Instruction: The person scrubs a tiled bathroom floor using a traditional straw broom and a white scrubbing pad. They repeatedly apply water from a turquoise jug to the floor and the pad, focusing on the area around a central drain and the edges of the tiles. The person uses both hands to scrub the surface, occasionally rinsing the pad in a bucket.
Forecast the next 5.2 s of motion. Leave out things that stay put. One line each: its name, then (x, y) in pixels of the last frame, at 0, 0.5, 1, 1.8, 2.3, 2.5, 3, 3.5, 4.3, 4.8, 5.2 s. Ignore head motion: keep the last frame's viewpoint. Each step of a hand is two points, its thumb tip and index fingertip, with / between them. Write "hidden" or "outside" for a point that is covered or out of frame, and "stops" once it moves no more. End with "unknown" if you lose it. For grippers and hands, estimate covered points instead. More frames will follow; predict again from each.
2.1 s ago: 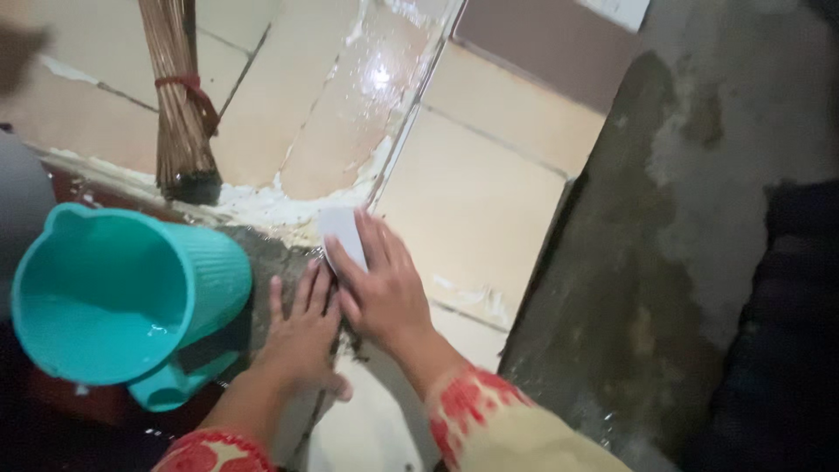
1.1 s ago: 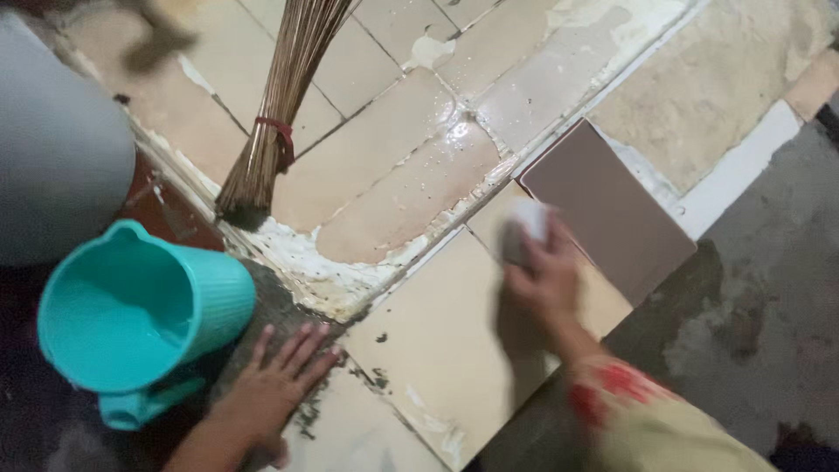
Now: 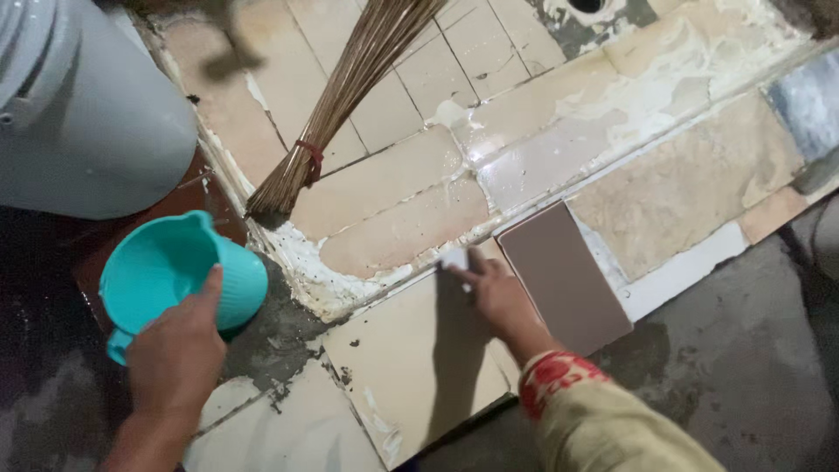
white scrubbing pad: (459, 262) (366, 238) (475, 186) (461, 203) (394, 237) (434, 215) (398, 240) (526, 163) (476, 185) (493, 173) (373, 229)
turquoise plastic jug: (181, 279) (268, 286) (308, 250) (212, 236) stops
left hand: (208, 325)/(217, 278) (334, 342)/(328, 340) (354, 278)/(357, 270) (397, 261)/(362, 232) (418, 260)/(359, 217) (423, 256)/(352, 220) (427, 243)/(361, 216) (405, 264)/(337, 229) (414, 254)/(337, 218) (410, 258)/(335, 224) (405, 255)/(330, 222)
right hand: (473, 299)/(450, 270) (390, 258)/(371, 245) (490, 203)/(470, 199) (476, 220)/(459, 205) (407, 248)/(385, 227) (446, 224)/(432, 205) (408, 251)/(390, 231) (532, 173)/(521, 146) (491, 189)/(464, 168) (505, 183)/(487, 146) (395, 232)/(369, 210)

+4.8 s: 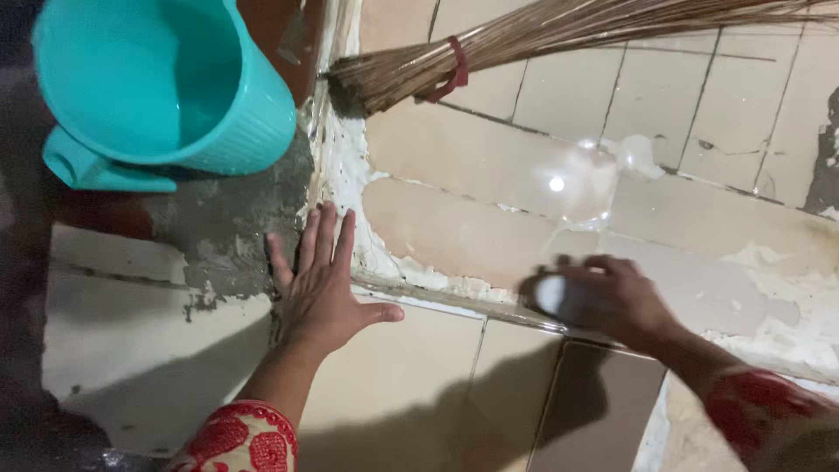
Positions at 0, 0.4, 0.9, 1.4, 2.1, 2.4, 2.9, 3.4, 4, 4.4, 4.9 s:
white scrubbing pad: (561, 296) (383, 244) (421, 249) (573, 289) (562, 299) (381, 247) (450, 261) (560, 283) (556, 283) (367, 196) (339, 238)
left hand: (401, 323)/(348, 207) (397, 310)/(344, 198) (385, 301)/(333, 196) (400, 304)/(351, 197) (408, 312)/(365, 202) (406, 305)/(360, 196) (418, 301)/(369, 194) (402, 294)/(350, 189) (411, 301)/(356, 194) (390, 277)/(341, 193) (350, 260)/(304, 202)
right hand: (567, 319)/(578, 262) (405, 269)/(399, 219) (442, 263)/(430, 230) (581, 305)/(577, 268) (562, 326)/(546, 278) (398, 270)/(379, 225) (475, 276)/(460, 250) (566, 305)/(555, 266) (570, 302)/(556, 262) (366, 211)/(359, 202) (357, 268)/(334, 226)

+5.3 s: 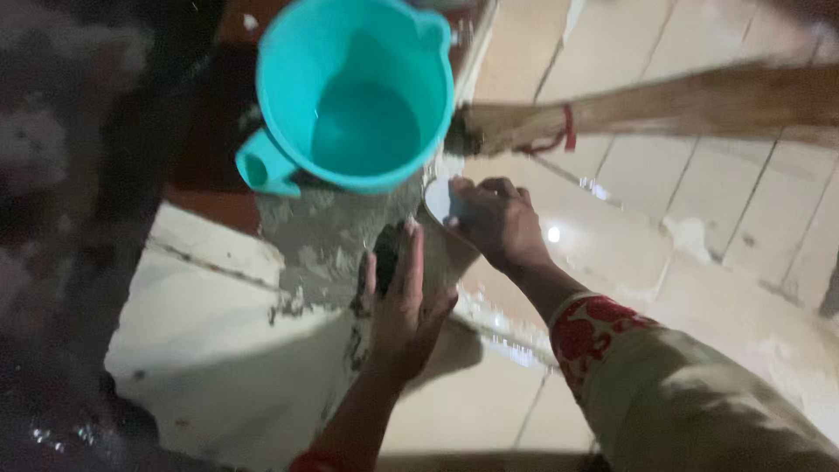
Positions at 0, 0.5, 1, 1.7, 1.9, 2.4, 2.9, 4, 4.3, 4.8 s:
white scrubbing pad: (442, 202) (456, 227) (438, 222) (448, 161) (453, 166) (613, 120) (641, 169) (661, 179) (795, 296) (724, 169)
straw broom with red tie: (662, 108) (662, 108) (662, 108) (662, 108) (693, 114) (719, 132) (713, 100) (745, 118) (714, 97) (691, 93)
left hand: (456, 292)/(416, 232) (441, 374)/(379, 325) (464, 385)/(419, 328) (446, 184)/(455, 122) (492, 142)/(501, 118) (622, 120)/(624, 87) (661, 141)/(697, 100) (635, 154)/(656, 100) (606, 164)/(621, 105) (585, 165)/(580, 108)
right hand: (456, 232)/(458, 193) (473, 247)/(465, 204) (458, 254)/(431, 218) (467, 197)/(448, 142) (456, 187)/(440, 147) (617, 160)/(619, 93) (625, 193)/(655, 155) (652, 203)/(653, 187) (773, 284)/(802, 299) (703, 173)/(741, 166)

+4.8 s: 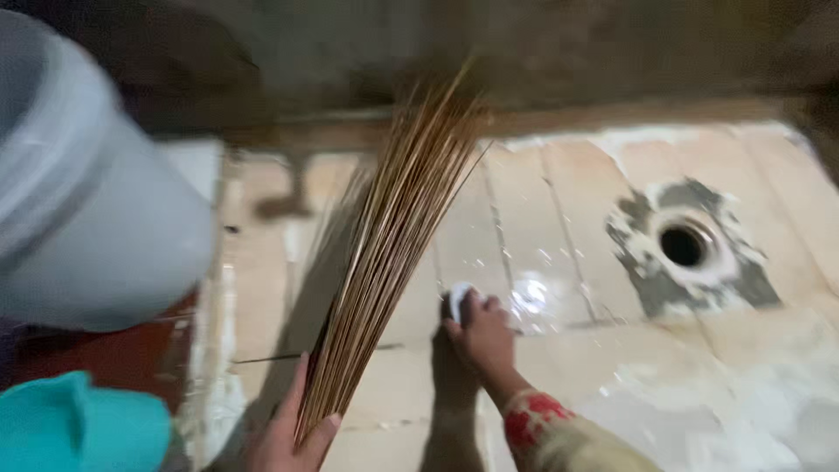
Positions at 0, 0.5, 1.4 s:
white scrubbing pad: (460, 303) (341, 330) (260, 176)
straw broom with red tie: (374, 282) (210, 310) (216, 239)
left hand: (326, 419)/(298, 362) (263, 411)/(248, 368) (306, 292)/(259, 241)
right hand: (446, 321)/(471, 288) (346, 362)/(354, 312) (276, 202)/(275, 182)

